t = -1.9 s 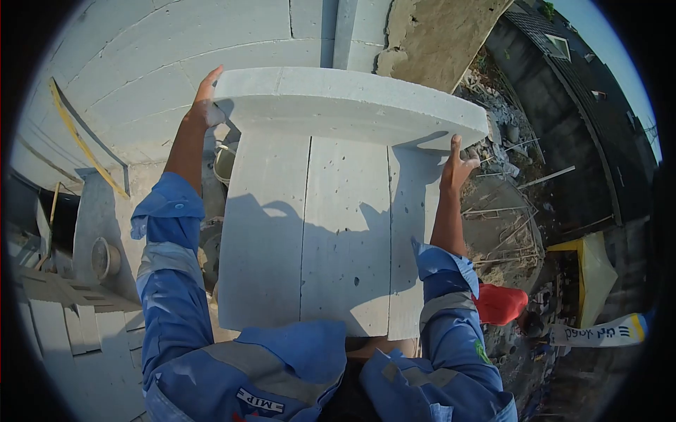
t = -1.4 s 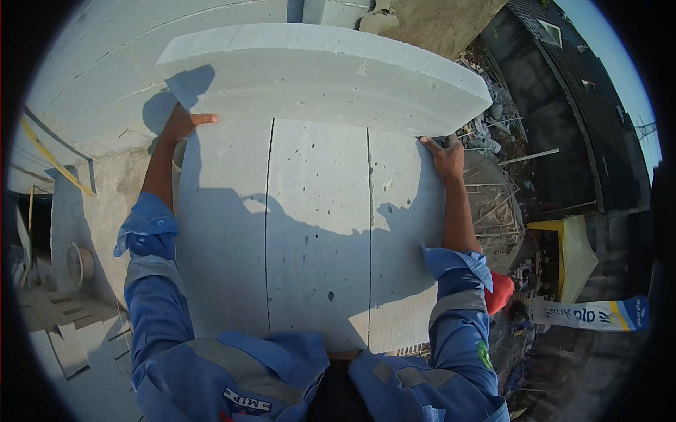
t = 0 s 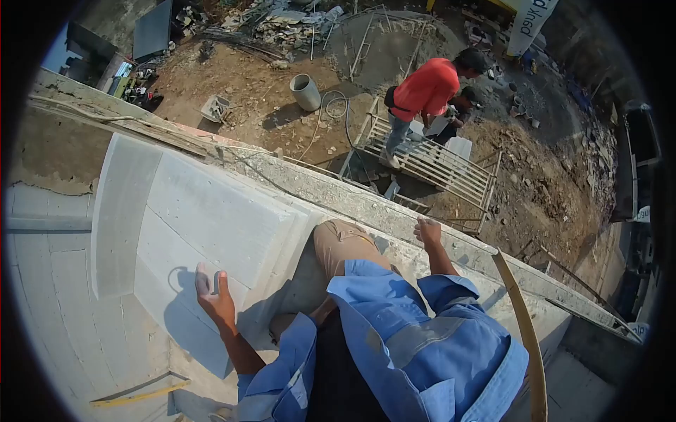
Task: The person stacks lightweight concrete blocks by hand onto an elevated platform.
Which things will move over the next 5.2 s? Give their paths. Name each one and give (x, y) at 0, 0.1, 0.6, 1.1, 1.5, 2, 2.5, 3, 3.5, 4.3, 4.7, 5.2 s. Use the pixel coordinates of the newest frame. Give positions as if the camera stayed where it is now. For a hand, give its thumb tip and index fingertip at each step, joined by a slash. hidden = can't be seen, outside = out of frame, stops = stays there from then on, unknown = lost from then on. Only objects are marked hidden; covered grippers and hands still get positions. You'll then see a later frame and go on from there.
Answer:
light grey concrete block: hidden hidden (455, 141) (455, 141) (415, 154) (376, 193) (311, 236) (190, 309) (145, 259) (129, 233) (128, 222) (128, 222)
left hand: (220, 275)/(201, 267) (240, 252)/(219, 238) (357, 217)/(346, 190) (396, 210)/(386, 213) (403, 164)/(412, 181) (382, 204)/(377, 212) (284, 292)/(290, 279) (170, 368)/(171, 343) (136, 322)/(138, 310) (123, 305)/(125, 296) (143, 291)/(139, 291) (151, 291)/(144, 303)
right hand: (418, 216)/(417, 221) (418, 222)/(417, 226) (412, 213)/(411, 217) (473, 205)/(460, 211) (470, 143)/(450, 159) (420, 165)/(405, 175) (364, 164)/(346, 169) (212, 233)/(213, 223) (142, 245)/(171, 226) (169, 171)/(177, 143) (175, 167)/(178, 148) (176, 175)/(185, 157)

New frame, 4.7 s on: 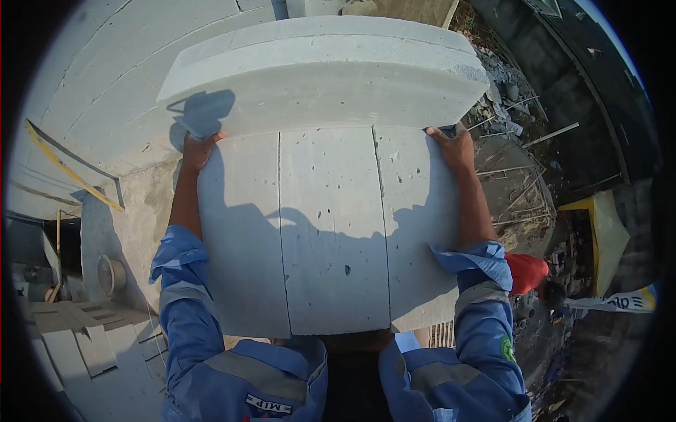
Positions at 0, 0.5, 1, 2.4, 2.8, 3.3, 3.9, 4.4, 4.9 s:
light grey concrete block: hidden hidden (512, 329) (469, 305) (488, 312) (382, 237) (315, 131) (327, 111) (343, 106)
left hand: (222, 135)/(215, 124) (227, 143)/(199, 137) (362, 275)/(351, 243) (478, 314)/(450, 307) (498, 369)/(489, 313) (231, 244)/(257, 212) (173, 116)/(202, 124) (158, 94)/(185, 95) (165, 155)/(179, 150)
right hand: (430, 133)/(445, 124) (423, 138)/(435, 135) (465, 324)/(458, 329) (492, 326)/(474, 319) (497, 340)/(488, 323) (498, 273)/(487, 252) (427, 144)/(418, 145) (421, 106)/(424, 125) (480, 212)/(471, 207)

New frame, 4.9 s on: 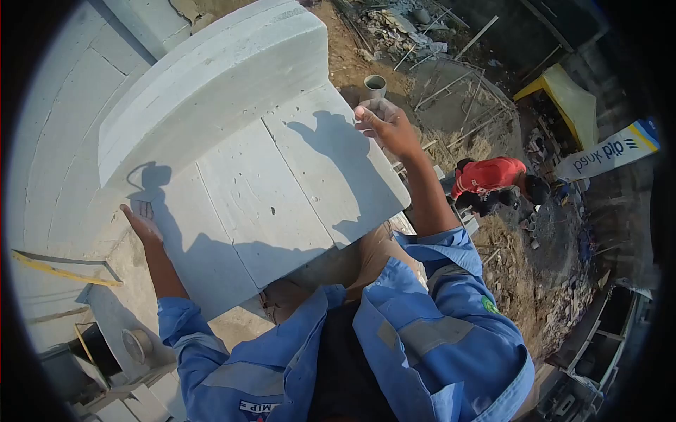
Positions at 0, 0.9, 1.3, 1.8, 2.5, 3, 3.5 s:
light grey concrete block: hidden (549, 248) (549, 248) (549, 248) (549, 248) (485, 212) (479, 234)
left hand: (122, 207)/(133, 200) (283, 137)/(263, 124) (303, 163)/(281, 149) (332, 176)/(305, 154) (450, 206)/(439, 177) (453, 262)/(439, 258) (419, 264)/(402, 259)
right hand: (360, 109)/(360, 112) (444, 255)/(440, 262) (438, 261)/(435, 268) (448, 261)/(443, 266) (478, 259)/(471, 262) (493, 209)/(477, 213) (525, 230)/(510, 222)

